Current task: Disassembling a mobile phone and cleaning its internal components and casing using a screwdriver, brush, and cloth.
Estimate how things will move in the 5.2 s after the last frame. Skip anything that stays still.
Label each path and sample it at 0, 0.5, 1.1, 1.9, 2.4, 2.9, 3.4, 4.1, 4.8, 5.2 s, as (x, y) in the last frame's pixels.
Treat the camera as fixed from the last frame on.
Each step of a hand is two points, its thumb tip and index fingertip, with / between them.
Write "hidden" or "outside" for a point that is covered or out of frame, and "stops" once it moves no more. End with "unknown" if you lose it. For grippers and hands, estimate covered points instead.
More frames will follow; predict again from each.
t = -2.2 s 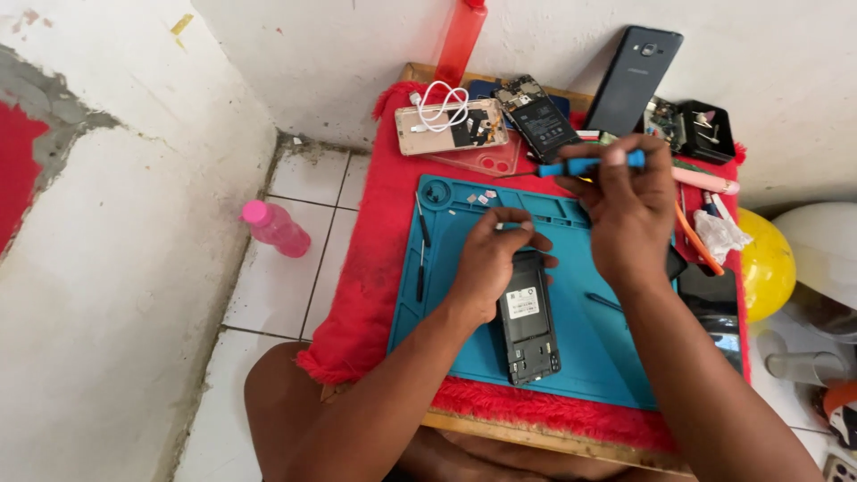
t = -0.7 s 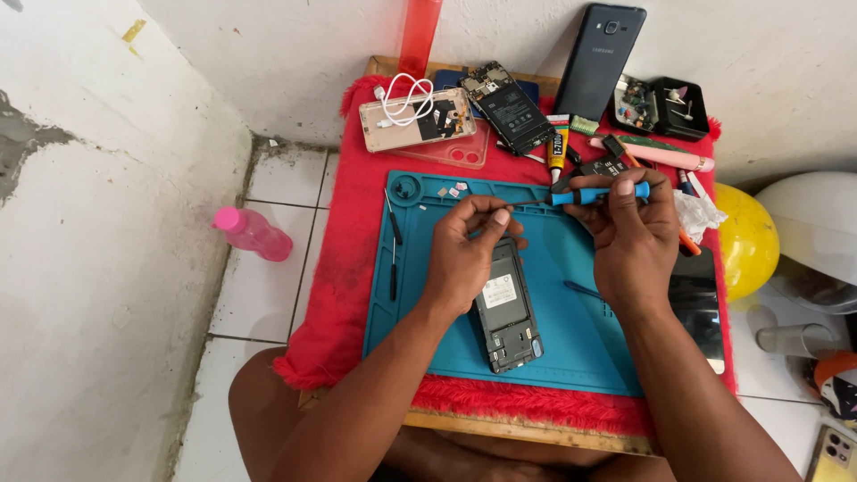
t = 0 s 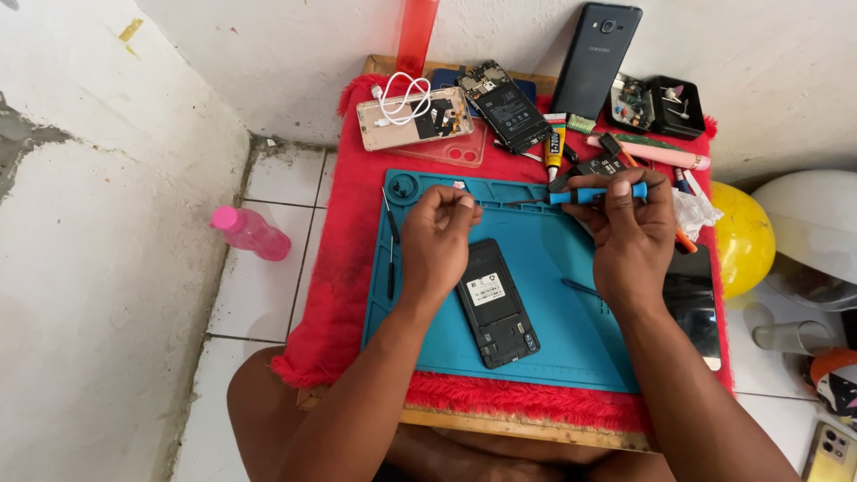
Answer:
blue screwdriver: (580, 197) (581, 195) (581, 199) (588, 201) (587, 200) (594, 207) (589, 211) stops
left hand: (463, 200)/(475, 202) (394, 187)/(399, 181) (394, 184)/(402, 178) (508, 220)/(506, 193) (500, 209)/(506, 203) (490, 201)/(500, 200) (494, 204)/(504, 205) (500, 210)/(506, 202) stops
right hand: (626, 182)/(622, 179) (630, 181)/(623, 179) (628, 182)/(623, 179) (637, 187)/(632, 182) (638, 187)/(633, 181) (657, 203)/(648, 197) (650, 205)/(643, 198) (651, 213)/(645, 206) (653, 211)/(648, 205) (646, 214)/(643, 207)

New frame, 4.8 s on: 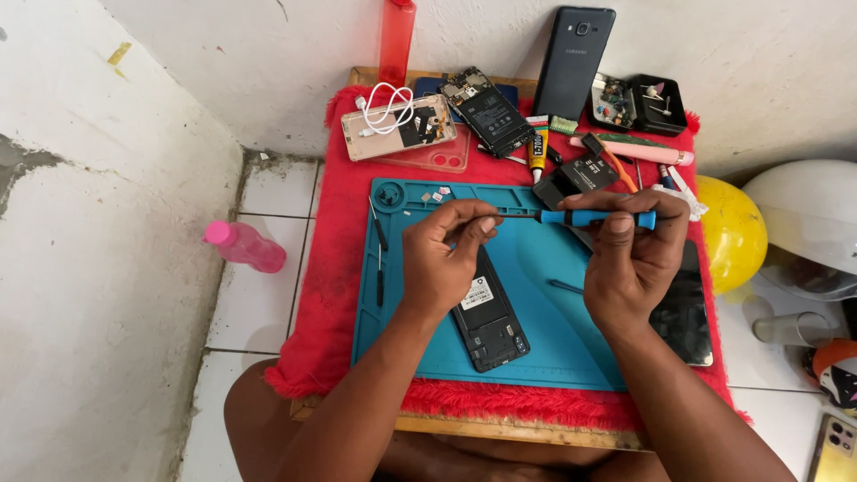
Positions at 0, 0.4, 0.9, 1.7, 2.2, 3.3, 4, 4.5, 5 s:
blue screwdriver: (576, 218) (573, 218) (573, 218) (575, 229) (591, 219) (637, 196) (600, 216) (570, 229) (563, 229)
black phone with white label: (486, 311) (486, 311) (486, 311) (486, 311) (486, 311) (490, 304) (481, 247) stops
left hand: (487, 216)/(493, 206) (487, 217)/(495, 209) (485, 218)/(495, 210) (496, 225)/(506, 213) (484, 237)/(483, 204) (468, 263)/(467, 236) (463, 199)/(473, 179) (456, 191)/(471, 173) (457, 192)/(471, 171)
right hand: (632, 209)/(627, 204) (626, 213)/(623, 206) (628, 213)/(623, 205) (583, 232)/(653, 185) (587, 220)/(661, 187) (648, 194)/(724, 169) (602, 214)/(673, 185) (564, 234)/(629, 195) (559, 234)/(613, 196)

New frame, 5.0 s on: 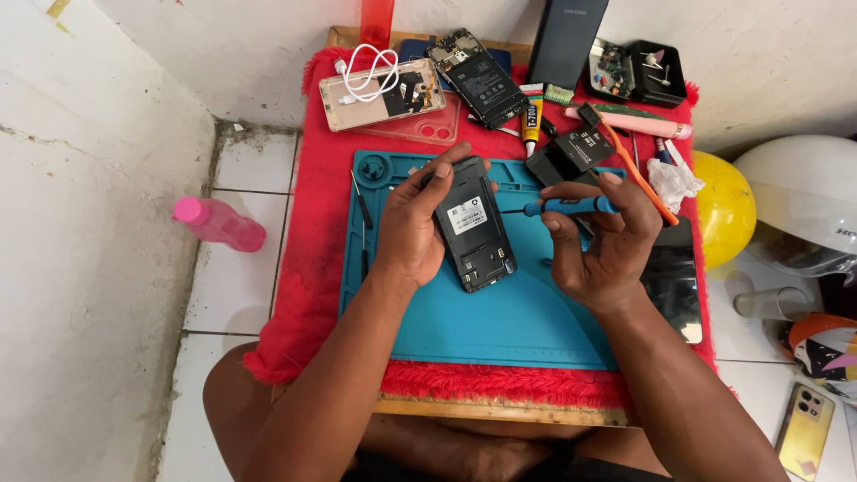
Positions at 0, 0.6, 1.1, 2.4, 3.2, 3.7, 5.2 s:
blue screwdriver: (560, 206) (542, 216) (540, 221) (542, 224) (544, 221) (530, 224) (631, 179)
left hand: (447, 166)/(461, 144) (445, 164)/(462, 142) (444, 166)/(462, 144) (447, 163)/(464, 142) (446, 164)/(465, 143) (442, 163)/(462, 143) (427, 163)/(458, 146)
right hand: (555, 211)/(615, 170) (555, 222)/(572, 187) (552, 223)/(555, 207) (539, 222)/(564, 187) (546, 222)/(561, 193) (536, 225)/(542, 199) (659, 166)/(720, 125)

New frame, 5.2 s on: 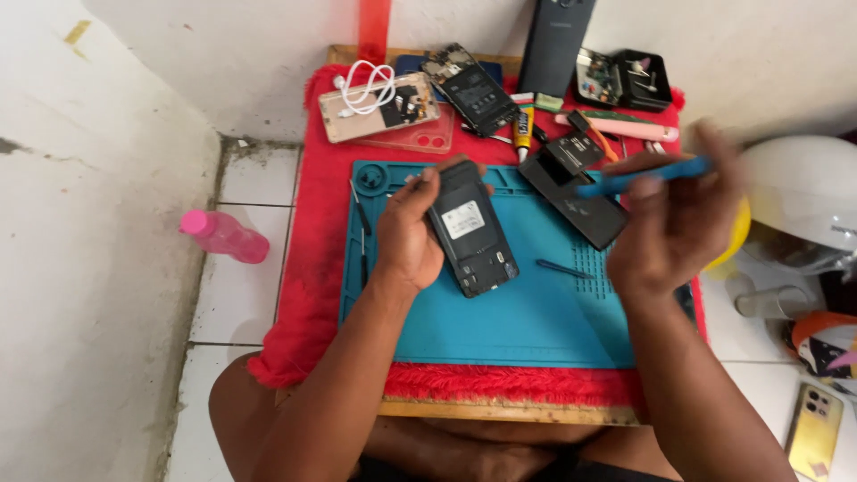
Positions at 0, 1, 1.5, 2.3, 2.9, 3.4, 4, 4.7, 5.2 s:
blue screwdriver: (623, 182) (586, 215) (586, 233) (542, 312) stops
black phone with white label: (469, 229) (507, 290) (503, 259) (454, 209) (475, 264) (470, 262) (475, 289) stops
orange toothbrush: (609, 150) (609, 150) (609, 150) (609, 150) (622, 171) (589, 149) (627, 179) (570, 210) (546, 248)
black phone battery: (574, 151) (574, 151) (574, 151) (574, 151) (574, 151) (576, 165) (586, 169) (487, 211) (489, 213)
left hand: (431, 171)/(460, 156) (490, 262)/(513, 245) (508, 222)/(514, 220) (414, 156)/(437, 140) (467, 222)/(468, 196) (459, 215)/(455, 201) (481, 210)/(460, 169) (484, 205)/(499, 177) (483, 203)/(501, 175)
right hand: (650, 171)/(704, 132) (537, 218)/(538, 204) (536, 219)/(537, 210) (551, 225)/(543, 196) (610, 178)/(622, 141) (577, 188)/(588, 150) (601, 155)/(584, 142) (557, 208)/(548, 209) (550, 243)/(526, 248)

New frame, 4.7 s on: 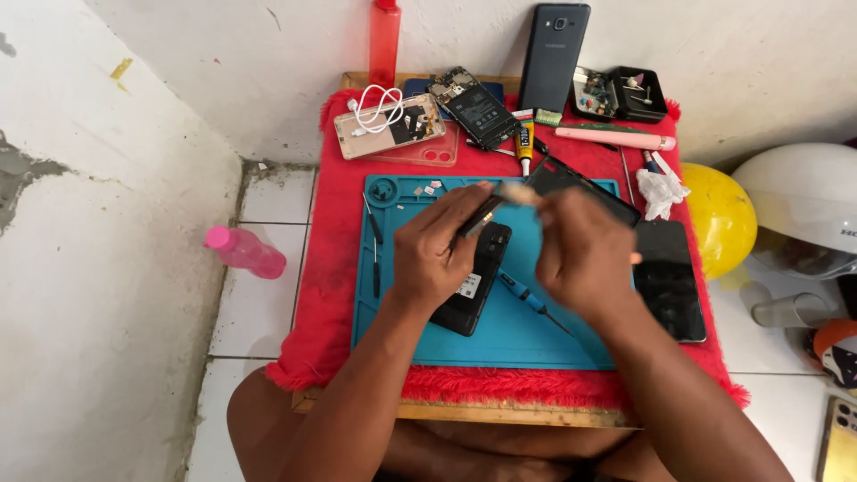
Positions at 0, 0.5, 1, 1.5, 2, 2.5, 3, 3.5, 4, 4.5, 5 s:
orange toothbrush: (549, 208) (525, 240) (553, 208) (557, 192) (545, 207) (541, 248) (549, 213) (526, 265) (555, 221) (609, 189) (569, 205)
black phone battery: (479, 216) (481, 217) (474, 208) (470, 209) (480, 223) (481, 221) (472, 218) (453, 217) (464, 223) (545, 223) (528, 243)
left hand: (480, 212)/(492, 186) (479, 211)/(493, 183) (482, 206)/(485, 179) (483, 207)/(489, 179) (467, 199)/(487, 202) (457, 191)/(482, 201) (465, 187)/(478, 194) (433, 178)/(456, 193) (443, 184)/(470, 202) (503, 228)/(451, 198) (507, 274)/(453, 224)
right hand: (548, 213)/(540, 214) (542, 245)/(520, 251) (557, 219)/(542, 219) (563, 197)/(550, 202) (540, 205)/(532, 201) (512, 243)/(521, 262) (536, 205)/(532, 210) (505, 264)/(508, 277) (523, 218)/(529, 216) (571, 204)/(573, 213) (547, 227)/(548, 230)

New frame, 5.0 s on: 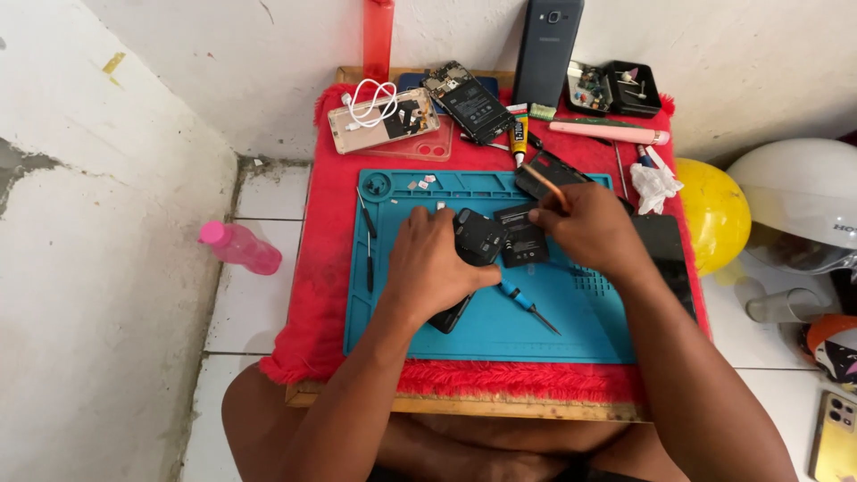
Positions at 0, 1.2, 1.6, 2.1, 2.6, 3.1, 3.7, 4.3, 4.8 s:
black phone with white label: (466, 261) (474, 247) (473, 245) (468, 237) (464, 228) (469, 239) (450, 227) (436, 224) (430, 219)
orange toothbrush: (562, 198) (531, 217) (547, 187) (538, 202) (530, 209) (548, 186) (520, 209) (505, 256) (502, 245)
left hand: (501, 267)/(448, 218) (483, 237)/(496, 205) (475, 242)/(486, 210) (468, 236)/(472, 202) (455, 226)/(459, 192) (465, 238)/(473, 207) (452, 222)/(456, 189) (431, 211)/(439, 184) (443, 198)/(450, 175)
right hand: (541, 220)/(543, 224) (529, 216)/(507, 223) (556, 183)/(530, 185) (538, 198)/(518, 204) (540, 206)/(520, 218) (556, 182)/(541, 192) (520, 204)/(516, 217) (505, 242)/(497, 260) (504, 238)/(496, 249)

